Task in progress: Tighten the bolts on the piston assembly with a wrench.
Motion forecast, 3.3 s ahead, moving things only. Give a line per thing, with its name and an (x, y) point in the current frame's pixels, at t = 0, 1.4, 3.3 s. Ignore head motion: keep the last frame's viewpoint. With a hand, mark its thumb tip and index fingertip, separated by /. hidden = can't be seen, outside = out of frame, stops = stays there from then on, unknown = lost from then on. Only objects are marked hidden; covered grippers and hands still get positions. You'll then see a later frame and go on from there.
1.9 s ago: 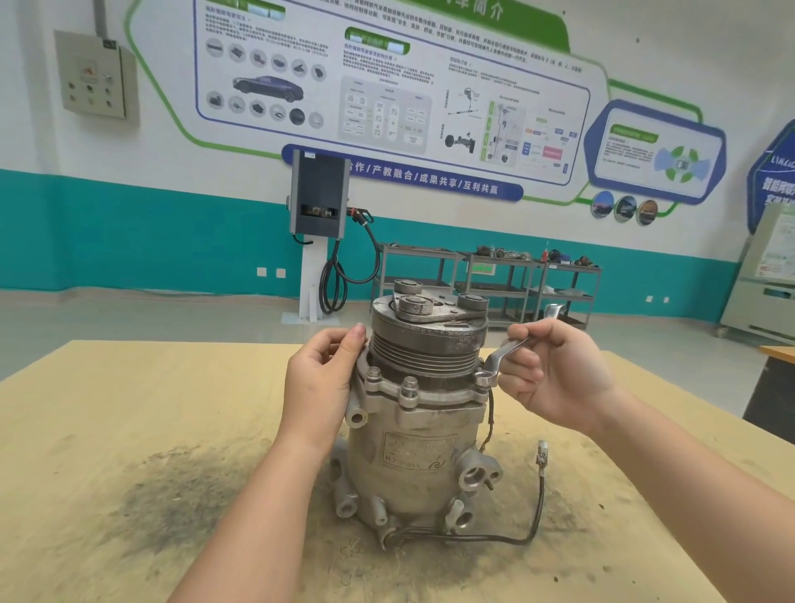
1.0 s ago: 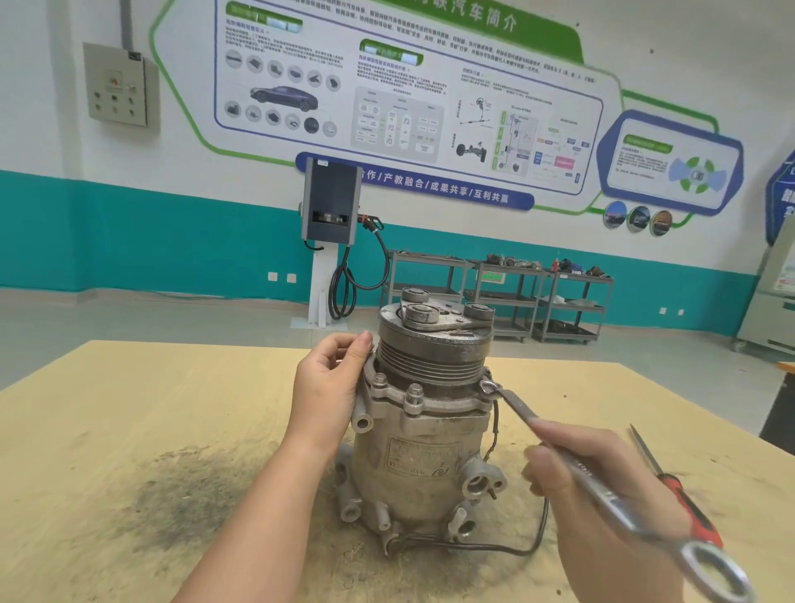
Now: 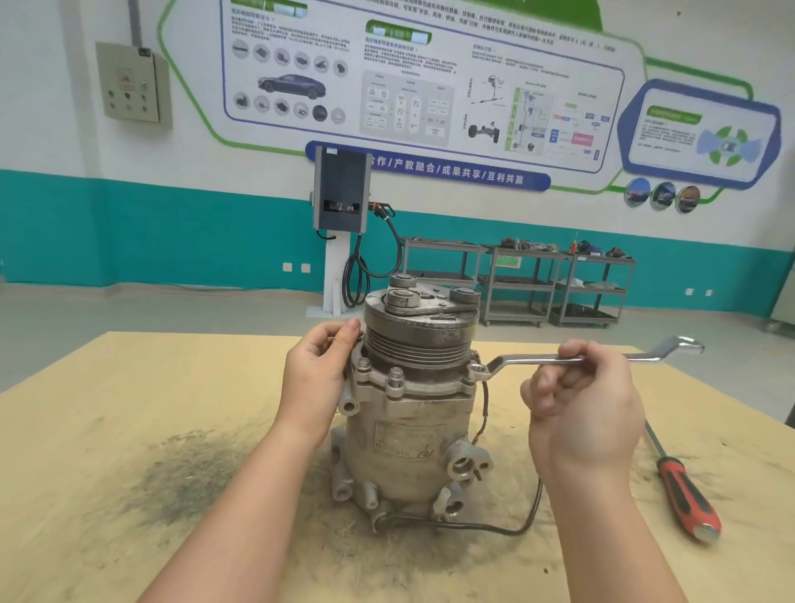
silver offset ring wrench: (584, 359) (582, 383) (471, 369)
metal piston compressor assembly: (411, 408) (411, 408) (455, 420)
left hand: (354, 322)/(365, 329) (352, 320)/(374, 328) (496, 372)/(476, 392)
right hand: (577, 354)/(563, 356) (565, 332)/(533, 369) (483, 389)/(503, 344)

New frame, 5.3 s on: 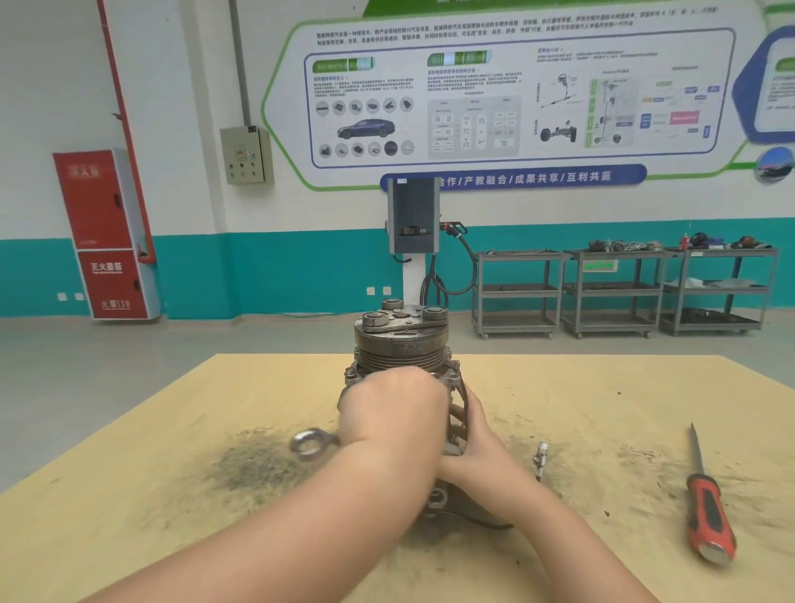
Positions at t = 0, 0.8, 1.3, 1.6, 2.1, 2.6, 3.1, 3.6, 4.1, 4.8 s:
silver offset ring wrench: (325, 440) (319, 426) (347, 378) (342, 385) (342, 387) (298, 434) (312, 453) (332, 358) (273, 395) (280, 370)
left hand: (398, 400)/(411, 392) (393, 403)/(404, 394) (405, 374)/(381, 377) (405, 359)/(394, 366) (383, 405)/(367, 399) (403, 390)/(407, 389) (399, 394)/(396, 378) (390, 351)/(364, 365) (347, 360)/(321, 393) (344, 367)/(342, 373)
right hand: (407, 460)/(440, 375) (410, 456)/(461, 370) (407, 459)/(450, 371) (410, 458)/(457, 369) (469, 377)/(450, 368) (429, 443)/(455, 370) (427, 442)/(454, 370) stops

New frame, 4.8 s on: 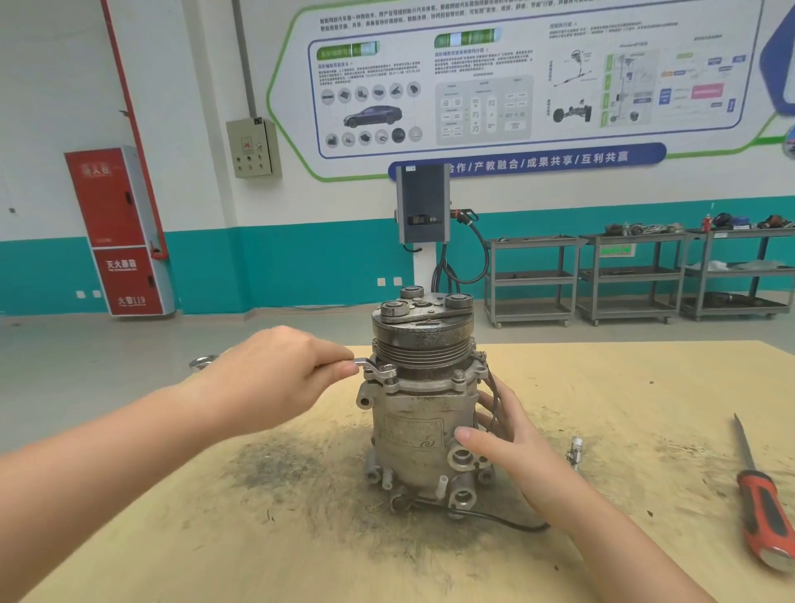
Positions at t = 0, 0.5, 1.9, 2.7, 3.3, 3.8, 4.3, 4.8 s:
silver offset ring wrench: (296, 364) (307, 323) (299, 308) (531, 367) (524, 352) (573, 351) (557, 380) (394, 391)
left hand: (365, 360)/(361, 367) (362, 333)/(360, 345) (297, 312)/(322, 326) (413, 382)/(356, 292) (456, 393)/(371, 351) (376, 365)/(375, 374) (377, 372)/(374, 364) (377, 370)/(371, 365)
right hand: (454, 436)/(473, 361) (457, 438)/(482, 364) (480, 379)/(501, 352) (515, 342)/(514, 335) (511, 336)/(524, 319) (584, 329)/(575, 322) (537, 351)/(529, 343) (386, 365)/(392, 361)

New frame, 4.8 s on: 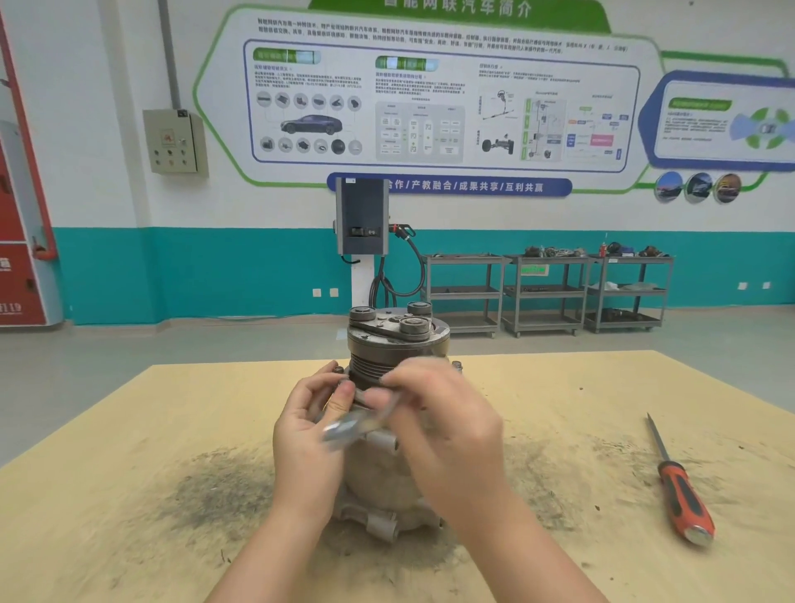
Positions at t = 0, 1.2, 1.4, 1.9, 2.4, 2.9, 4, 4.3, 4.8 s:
silver offset ring wrench: (388, 409) (370, 458) (507, 422) (539, 383) (535, 393) (519, 382) (545, 391) (404, 460) (542, 381)
left hand: (354, 388)/(348, 382) (344, 387)/(346, 374) (342, 386)/(345, 371) (341, 385)/(343, 368) (341, 385)/(345, 368) (341, 384)/(346, 368) (430, 407)/(433, 378) (401, 410)/(360, 359) (402, 409)/(331, 352)
right hand: (380, 383)/(383, 378) (364, 443)/(365, 418) (464, 383)/(459, 350) (527, 368)/(529, 340) (519, 360)/(512, 365) (521, 359)/(508, 361) (532, 375)/(526, 363) (392, 418)/(387, 412) (520, 358)/(533, 341)

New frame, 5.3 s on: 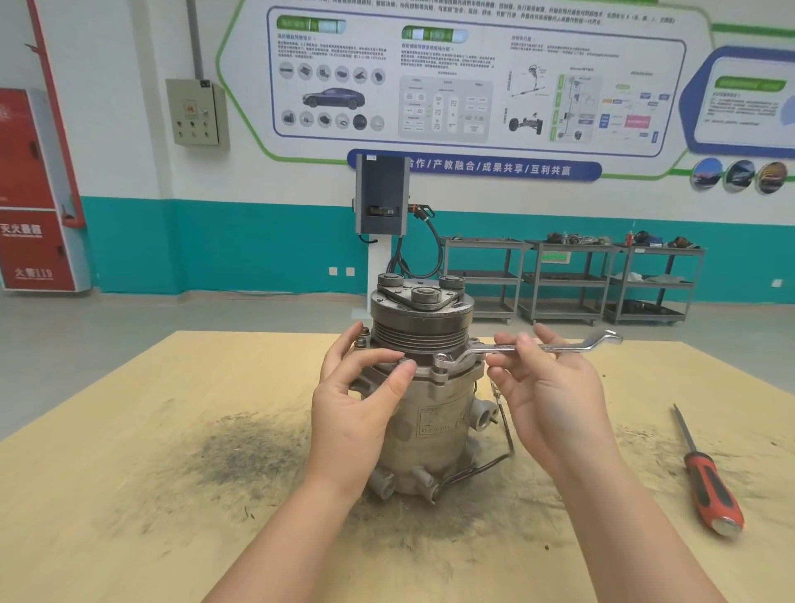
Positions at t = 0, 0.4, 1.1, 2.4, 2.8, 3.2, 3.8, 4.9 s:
silver offset ring wrench: (532, 349) (450, 411) (538, 355) (553, 351) (456, 413) (571, 354) (511, 403) (538, 349)
left hand: (414, 372)/(412, 369) (409, 370)/(409, 360) (404, 370)/(406, 368) (405, 369)/(408, 363) (407, 367)/(414, 360) (432, 370)/(426, 369) (363, 343)/(357, 346) (360, 347)/(365, 347)
right hand: (521, 333)/(534, 317) (417, 381)/(422, 371) (524, 343)/(530, 329) (539, 324)/(514, 334) (413, 382)/(413, 378) (569, 333)/(547, 337) (472, 364)/(447, 368) (514, 337)/(540, 312)

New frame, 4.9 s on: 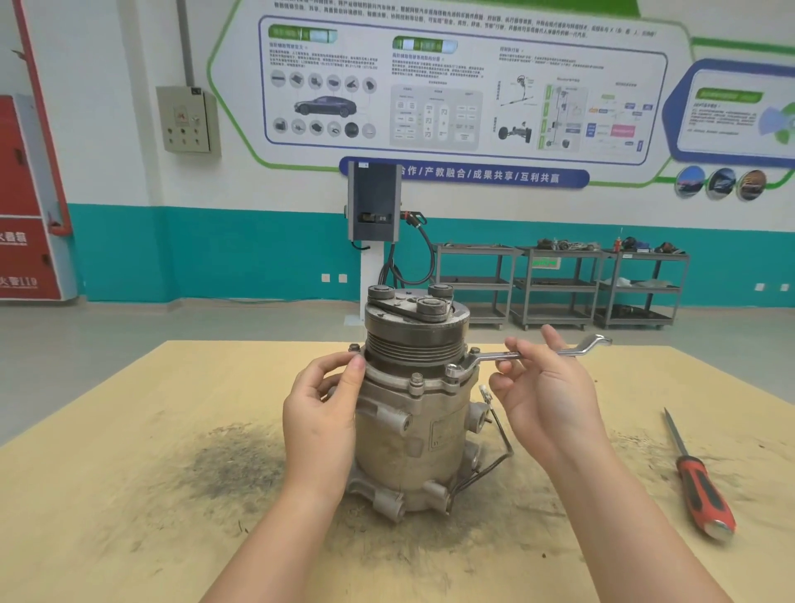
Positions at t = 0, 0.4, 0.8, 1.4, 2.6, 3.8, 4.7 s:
silver offset ring wrench: (532, 356) (516, 351) (495, 448) (535, 305) (550, 360) (466, 448) (568, 356)
metal piston compressor assembly: (414, 403) (410, 403) (406, 401) (414, 378) (424, 385) stops
left hand: (355, 356)/(360, 356) (354, 357)/(360, 356) (445, 424)/(348, 337) (446, 387)/(337, 331) (434, 405)/(367, 340) (423, 407)/(381, 343) (436, 412)/(367, 344)
right hand: (508, 344)/(533, 320) (510, 333)/(508, 333) (441, 455)/(467, 446) (541, 263)/(524, 300) (506, 315)/(513, 358) (424, 410)/(451, 421) (542, 306)/(512, 354)

